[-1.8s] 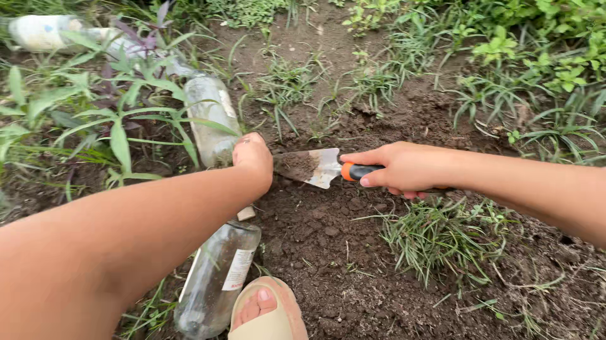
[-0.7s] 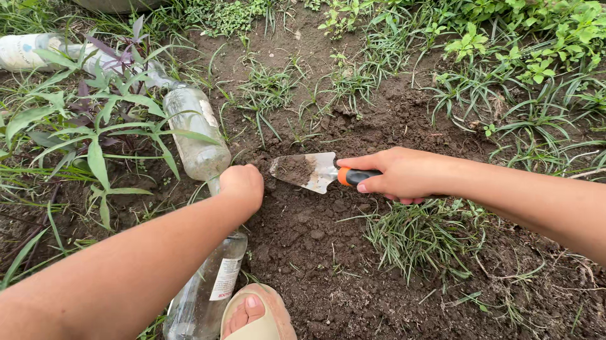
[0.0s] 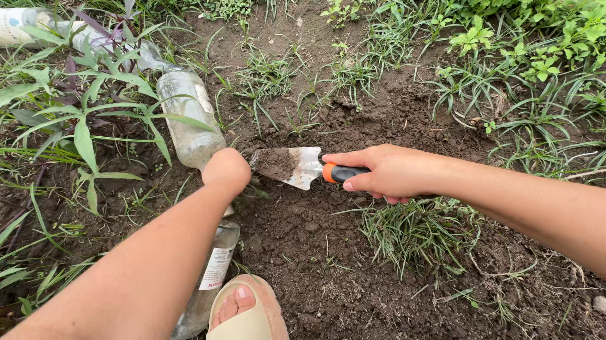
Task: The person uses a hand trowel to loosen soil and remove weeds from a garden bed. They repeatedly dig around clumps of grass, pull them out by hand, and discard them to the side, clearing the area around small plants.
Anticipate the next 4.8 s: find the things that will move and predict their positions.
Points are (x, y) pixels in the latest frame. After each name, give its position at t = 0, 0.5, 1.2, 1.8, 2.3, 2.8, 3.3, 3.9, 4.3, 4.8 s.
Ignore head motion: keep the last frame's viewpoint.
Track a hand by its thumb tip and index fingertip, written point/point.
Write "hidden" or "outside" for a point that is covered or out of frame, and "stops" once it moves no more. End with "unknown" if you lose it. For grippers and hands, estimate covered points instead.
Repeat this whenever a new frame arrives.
hand trowel with orange and black handle: (327, 172) (330, 166) (332, 161) (411, 165) (367, 170) (419, 140) (383, 151) (430, 138) (441, 130) (393, 133)
grass clump with soil-covered roots: (248, 187) (252, 169) (285, 182) (317, 195) (302, 158) (288, 154) (328, 138) (338, 140) (331, 142) (323, 116)
left hand: (236, 163)/(232, 164) (227, 153)/(226, 157) (236, 133)/(235, 132) (314, 167)/(310, 167) (303, 121)/(284, 132) (289, 135)/(287, 137) (321, 109)/(312, 106) (351, 100)/(329, 109) (331, 105)/(327, 110) (321, 85)/(320, 85)
right hand: (345, 190)/(325, 159) (346, 184)/(328, 152) (349, 177)/(330, 146) (437, 185)/(408, 149) (380, 179)/(367, 155) (443, 156)/(416, 126) (388, 163)/(377, 128) (450, 149)/(435, 124) (468, 151)/(442, 119) (403, 148)/(392, 115)

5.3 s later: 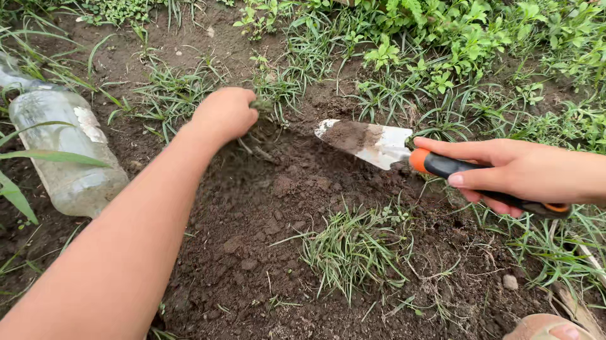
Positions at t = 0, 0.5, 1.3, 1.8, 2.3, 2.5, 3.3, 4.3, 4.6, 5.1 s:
hand trowel with orange and black handle: (417, 160) (370, 159) (361, 161) (403, 108) (372, 157) (388, 138) (396, 127) (404, 126) (412, 134) (412, 135)
grass clump with soil-covered roots: (251, 132) (285, 133) (251, 152) (275, 133) (284, 138) (259, 116) (280, 136) (282, 137) (299, 145) (282, 121)
left hand: (247, 121)/(248, 116) (301, 112)/(260, 97) (257, 122)/(255, 129) (273, 114)/(270, 114) (280, 133)/(278, 112) (253, 71)/(252, 77) (290, 108)/(285, 116) (285, 103)/(279, 107) (312, 149)/(304, 109) (275, 107)/(273, 104)
right hand: (440, 185)/(418, 146) (386, 180)/(363, 142) (385, 184)/(356, 149) (416, 147)/(411, 92) (394, 177)/(377, 134) (411, 162)/(392, 126) (422, 148)/(401, 118) (429, 145)/(408, 118) (435, 153)/(414, 128) (437, 154)/(416, 129)

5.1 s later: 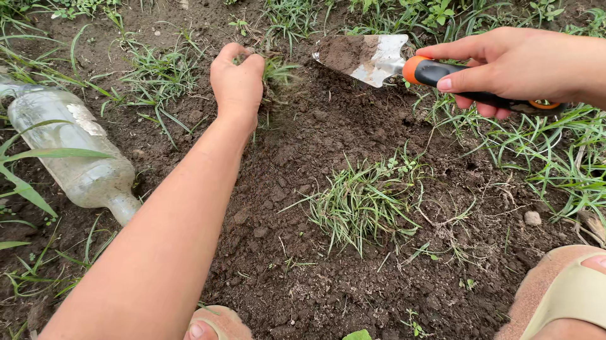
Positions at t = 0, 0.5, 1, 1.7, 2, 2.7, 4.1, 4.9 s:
hand trowel with orange and black handle: (411, 70) (409, 74) (441, 130) (598, 106) outside outside outside outside
grass clump with soil-covered roots: (271, 80) (360, 157) (365, 183) stops
left hand: (259, 65)/(258, 62) (390, 136)/(387, 134) (416, 172)/(418, 160) (489, 176)/(488, 167) (516, 206)/(514, 195) (514, 194)/(523, 187) outside outside/(601, 191)
right hand: (440, 86)/(416, 63) (439, 93)/(416, 62) (471, 152)/(452, 122) outside outside outside outside outside

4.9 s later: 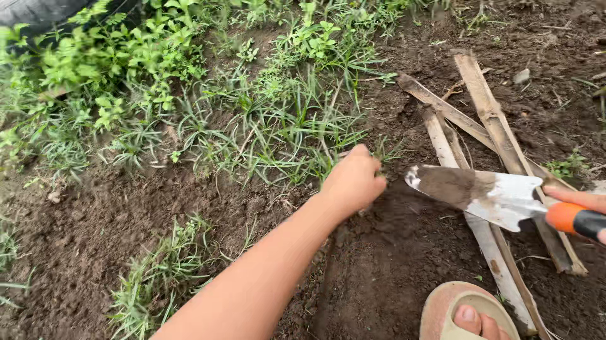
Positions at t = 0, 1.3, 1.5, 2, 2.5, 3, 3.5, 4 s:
hand trowel with orange and black handle: (554, 214) (476, 201) (492, 186) (431, 214) (483, 213) (439, 206) (434, 214) (478, 203)
long-bladed grass bunch: (322, 159) (322, 159) (322, 159) (331, 174) (326, 173) (343, 218) (338, 168) (324, 205)
left hand: (381, 180)/(375, 178) (385, 162)/(381, 165) (375, 192)/(374, 189) (345, 191)/(322, 185) (322, 187)/(320, 188) (345, 218)/(343, 217) (348, 185)/(347, 181) (312, 212)/(311, 212)
right hand: (556, 220)/(524, 184) (496, 227)/(473, 184) (522, 210)/(499, 170) (445, 224)/(427, 201) (508, 225)/(477, 197) (465, 223)/(434, 192) (444, 219)/(427, 195) (485, 220)/(455, 192)

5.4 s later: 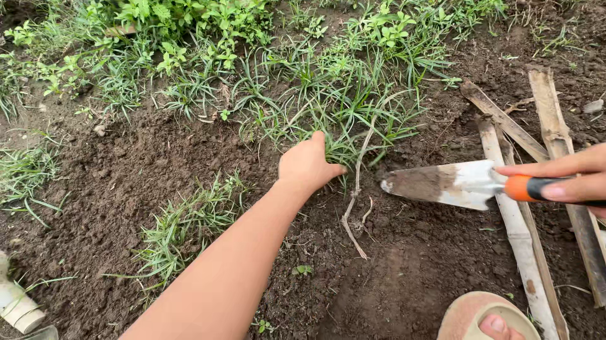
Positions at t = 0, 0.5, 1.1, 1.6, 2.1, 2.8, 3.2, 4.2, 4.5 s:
hand trowel with orange and black handle: (512, 186) (458, 188) (452, 181) (534, 139) (459, 167) (466, 190) (439, 175) (466, 191) (489, 158)
long-bladed grass bunch: (337, 151) (312, 148) (274, 179) (369, 132) (378, 126) (377, 128) (355, 116) (350, 142) (352, 116)
thin bent dry stalk: (352, 203) (352, 203) (393, 176) (398, 214) (398, 214) (396, 193) (394, 181) (360, 184) (359, 180)
left hand: (341, 171)/(318, 148) (316, 161)/(310, 161) (264, 189)/(267, 185) (380, 162)/(356, 159) (377, 140)/(360, 129) (376, 147)/(370, 145) (360, 134)/(356, 140) (351, 152)/(352, 156) (346, 133)/(338, 129)
right hand: (521, 192)/(487, 171) (490, 200)/(460, 170) (483, 195)/(451, 170) (541, 176)/(519, 143) (481, 178)/(456, 156) (488, 208)/(466, 172) (456, 185)/(441, 164) (492, 208)/(474, 180) (514, 173)/(495, 147)

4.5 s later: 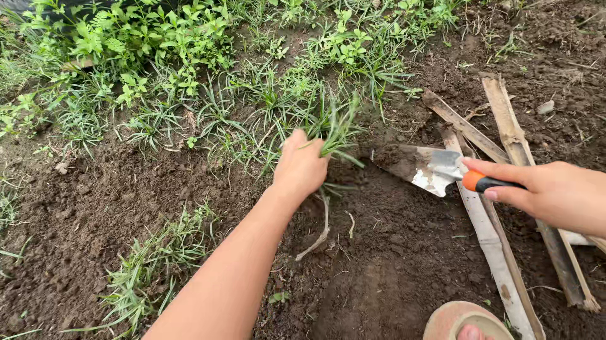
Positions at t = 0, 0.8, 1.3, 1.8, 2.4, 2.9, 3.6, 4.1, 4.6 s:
hand trowel with orange and black handle: (470, 179) (473, 181) (476, 177) (419, 187) (401, 201) (362, 196) (421, 174) (497, 154) (577, 135)
long-bladed grass bunch: (334, 140) (274, 71) (370, 180) (275, 147) (260, 170) (305, 145) (258, 141) (352, 95) (431, 157)
thin bent dry stalk: (325, 229) (338, 167) (372, 165) (255, 264) (251, 282) (240, 273) (187, 281) (434, 229) (478, 268)
left hand: (329, 156)/(321, 152) (300, 86)/(296, 86) (343, 187)/(345, 186) (279, 169)/(268, 173) (261, 187)/(262, 185) (279, 164)/(279, 158) (249, 147)/(246, 149) (359, 99)/(365, 104) (433, 172)/(427, 173)
right hand: (494, 196)/(475, 168) (498, 198)/(480, 167) (500, 198)/(482, 164) (435, 193)/(418, 176) (426, 213)/(404, 184) (368, 208)/(355, 179) (435, 190)/(426, 159) (509, 177)/(497, 151) (580, 169)/(592, 119)

